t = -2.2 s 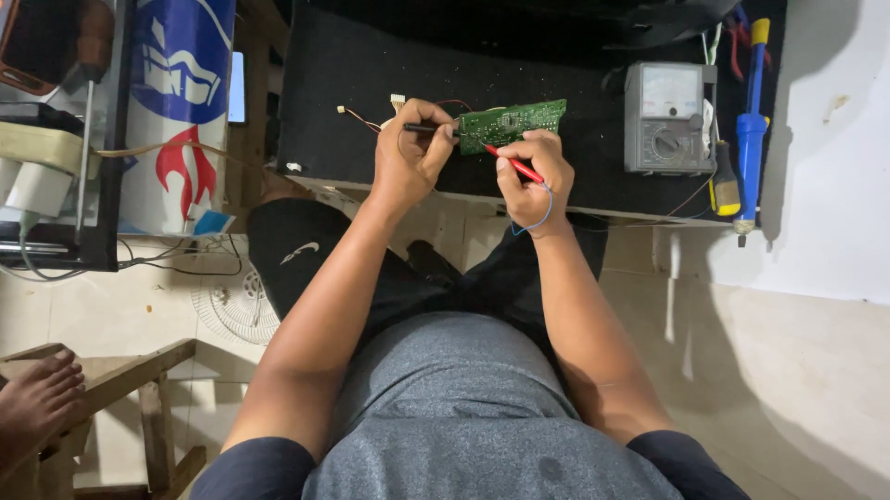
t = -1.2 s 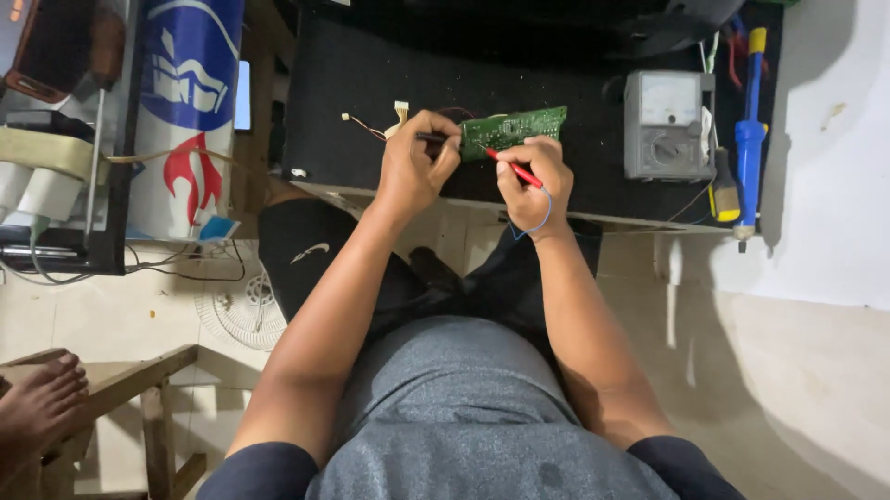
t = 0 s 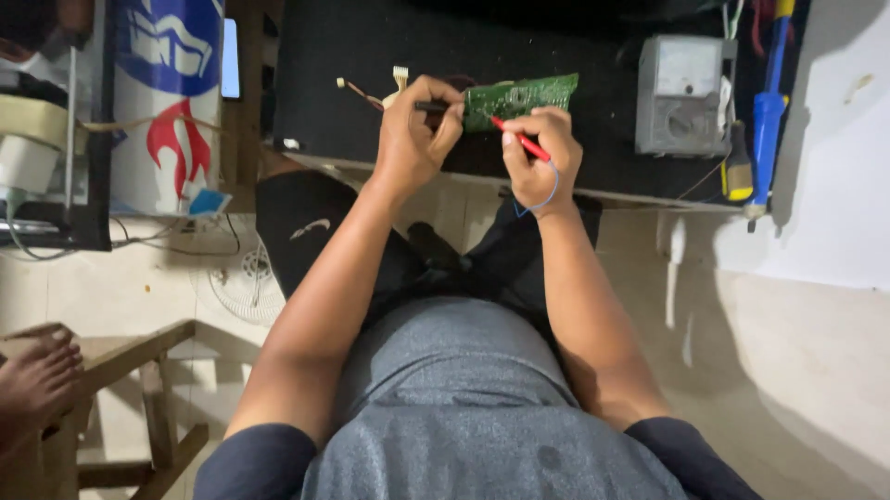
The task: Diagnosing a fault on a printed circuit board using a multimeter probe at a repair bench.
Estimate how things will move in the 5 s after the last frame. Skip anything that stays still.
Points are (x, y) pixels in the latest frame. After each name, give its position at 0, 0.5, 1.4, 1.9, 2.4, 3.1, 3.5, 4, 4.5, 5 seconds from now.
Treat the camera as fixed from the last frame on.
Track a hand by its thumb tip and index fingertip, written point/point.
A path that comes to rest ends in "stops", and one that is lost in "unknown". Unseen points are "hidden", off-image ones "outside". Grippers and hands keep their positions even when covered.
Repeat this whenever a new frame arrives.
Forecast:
red multimeter probe: (523, 140) (524, 138) (520, 135) (521, 136) (521, 134) (525, 133) (527, 131) (543, 118) (539, 117) (547, 114)
left hand: (457, 109)/(460, 102) (456, 104)/(459, 96) (457, 102)/(459, 103) (460, 103)/(460, 93) (458, 102)/(462, 98) (459, 97)/(463, 93) (456, 95)/(460, 89) (454, 92)/(460, 87) (442, 94)/(460, 78) (461, 97)/(460, 71)
right hand: (506, 130)/(507, 128) (508, 128)/(508, 125) (509, 127)/(507, 126) (503, 127)/(504, 125) (509, 126)/(506, 125) (514, 126)/(513, 124) (515, 125)/(513, 121) (535, 112)/(535, 102) (531, 113)/(521, 103) (532, 111)/(528, 95)

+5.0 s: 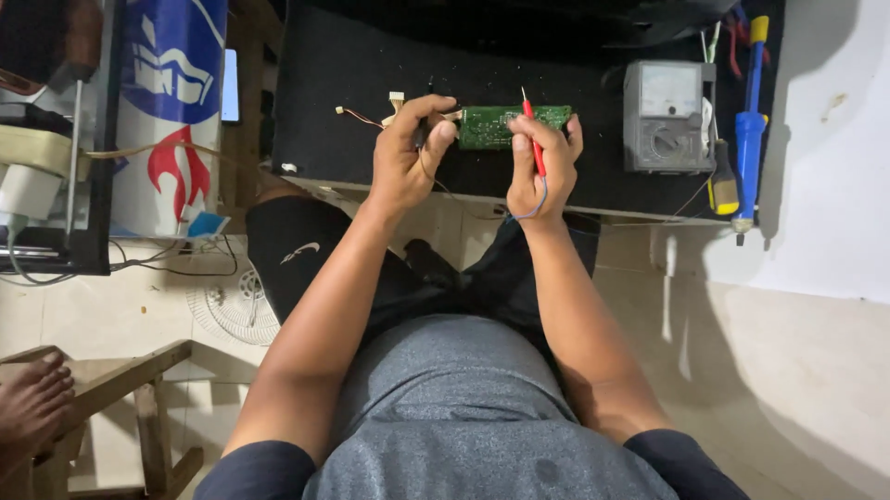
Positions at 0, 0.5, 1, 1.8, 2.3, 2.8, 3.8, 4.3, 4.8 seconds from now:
red multimeter probe: (534, 139) (579, 212) (612, 287) (561, 293) (531, 332) (469, 282) (516, 296) (528, 287) (515, 298)
black multimeter probe: (423, 133) (448, 211) hidden hidden hidden hidden hidden hidden hidden
left hand: (451, 124)/(450, 100) (465, 228)/(473, 215) (568, 380)/(577, 334) (550, 403)/(564, 328) (502, 395)/(538, 348) (533, 404)/(547, 374) (516, 350)/(521, 337) (525, 353)/(528, 359) (516, 352)/(482, 350)
right hand: (520, 136)/(515, 121) (555, 218)/(553, 201) (614, 332)/(566, 269) (573, 334)/(519, 301) (495, 359)/(491, 324) (474, 335)/(446, 293) (475, 342)/(458, 296) (489, 337)/(484, 292) (484, 351)/(466, 293)

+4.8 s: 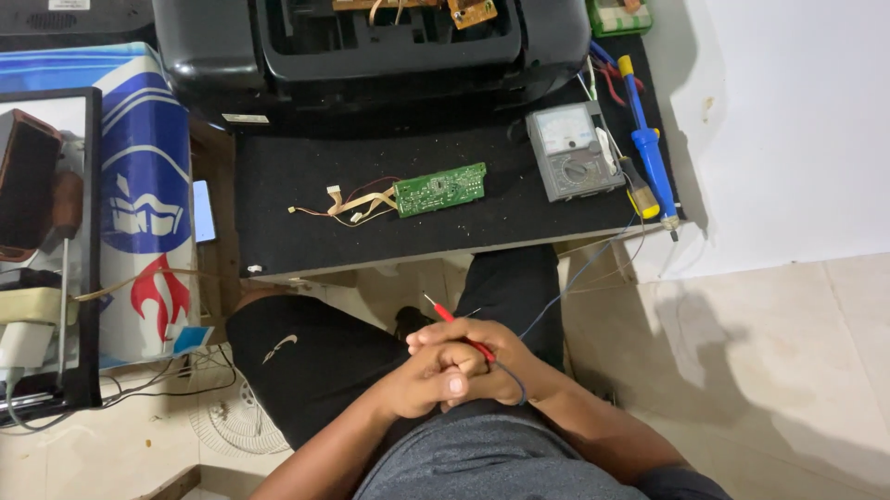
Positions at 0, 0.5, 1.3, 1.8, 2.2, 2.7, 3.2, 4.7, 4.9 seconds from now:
red multimeter probe: (463, 332) (496, 302) (451, 392) (438, 378) (488, 319) (499, 307) (490, 306) (473, 325) (474, 317)
left hand: (469, 380)/(448, 389) (457, 328)/(463, 354) (467, 292)/(491, 313) (433, 267)/(474, 314) (437, 278)/(484, 291) (520, 360)/(517, 339) (509, 350)/(500, 329) (506, 349)/(500, 326) (504, 340)/(494, 317)
right hand: (443, 388)/(420, 338) (466, 353)/(458, 304) (479, 490)/(399, 405) (460, 478)/(392, 391) (517, 385)/(443, 312) (567, 370)/(471, 305) (530, 360)/(454, 304) (482, 375)/(445, 338) (472, 352)/(445, 329)

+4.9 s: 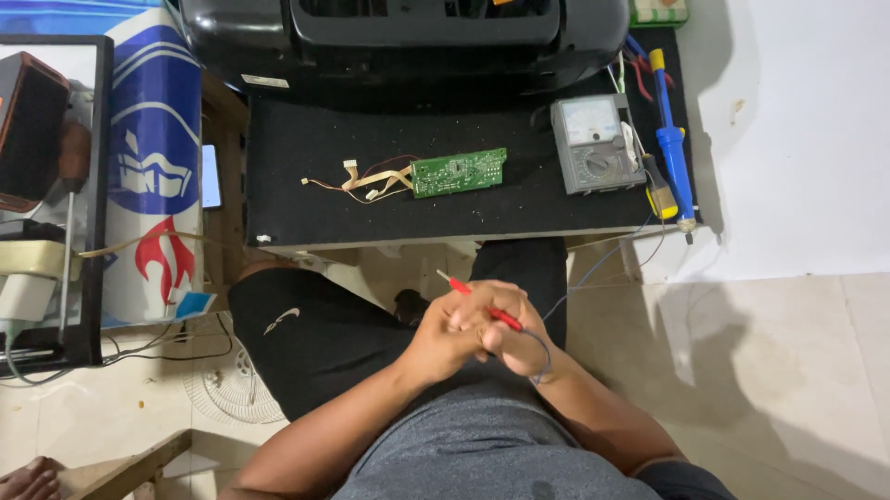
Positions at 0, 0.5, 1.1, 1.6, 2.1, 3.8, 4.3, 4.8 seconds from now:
red multimeter probe: (487, 306) (500, 266) (509, 293) hidden hidden hidden hidden hidden
left hand: (517, 331)/(508, 307) (469, 286)/(473, 285) (517, 346)/(494, 321) (517, 390)/(481, 369) (489, 378)/(462, 357) outside (467, 332)/(463, 319) (482, 308)/(489, 286)
right hand: (484, 340)/(455, 315) (501, 271)/(486, 238) (468, 320)/(487, 249) (455, 354)/(437, 313) (456, 367)/(442, 318) (496, 302)/(502, 284) unknown

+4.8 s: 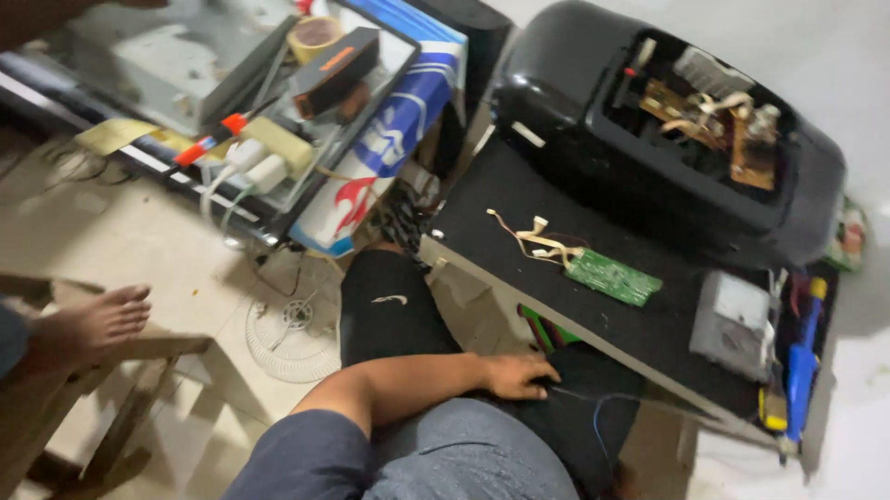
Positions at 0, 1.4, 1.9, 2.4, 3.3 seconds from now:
red multimeter probe: hidden hidden (692, 367) (667, 317) (651, 297)
left hand: (546, 398)/(559, 382) (557, 336)/(570, 327) (569, 259)/(581, 241) unknown
right hand: (609, 468)/(621, 451) (582, 407)/(569, 414) (711, 377)/(700, 333) (670, 300)/(652, 293) (649, 283)/(651, 267)

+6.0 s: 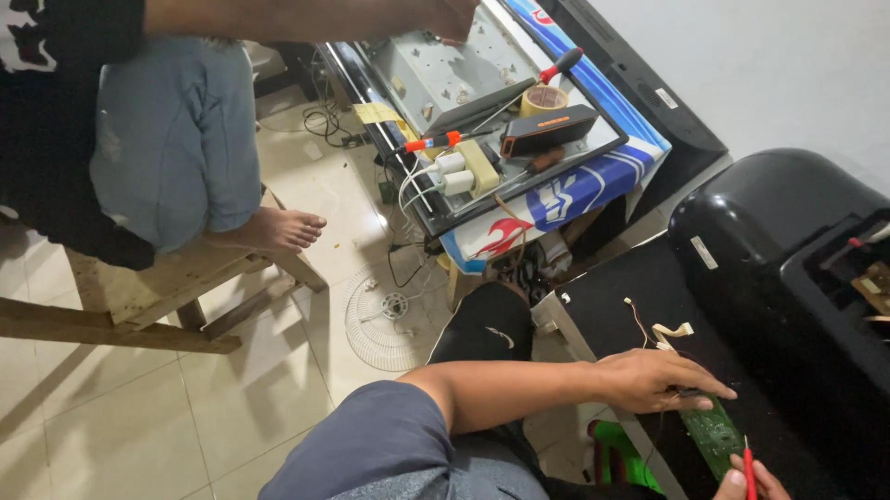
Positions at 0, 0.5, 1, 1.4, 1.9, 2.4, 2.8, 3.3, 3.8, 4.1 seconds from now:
green circuit board with wires: (715, 436) (706, 427) (740, 434) (748, 433) (740, 434) stops
red multimeter probe: (750, 476) (738, 491) (753, 481) (751, 476) (740, 468) (744, 472) (741, 469) (750, 476) stops
left hand: (704, 407)/(736, 396) (679, 404)/(704, 395) (703, 401)/(717, 393) (707, 392)/(711, 394) (705, 398)/(711, 397) (701, 392)/(711, 395) (697, 393)/(705, 392) (701, 398)/(711, 395) stops
right hand: (735, 469)/(758, 464) (729, 462)/(730, 466) (747, 462)/(751, 458) (746, 456)/(742, 452) (730, 449)/(732, 445) (738, 450)/(738, 448) (734, 449)/(735, 446) (745, 462)/(745, 454) stops

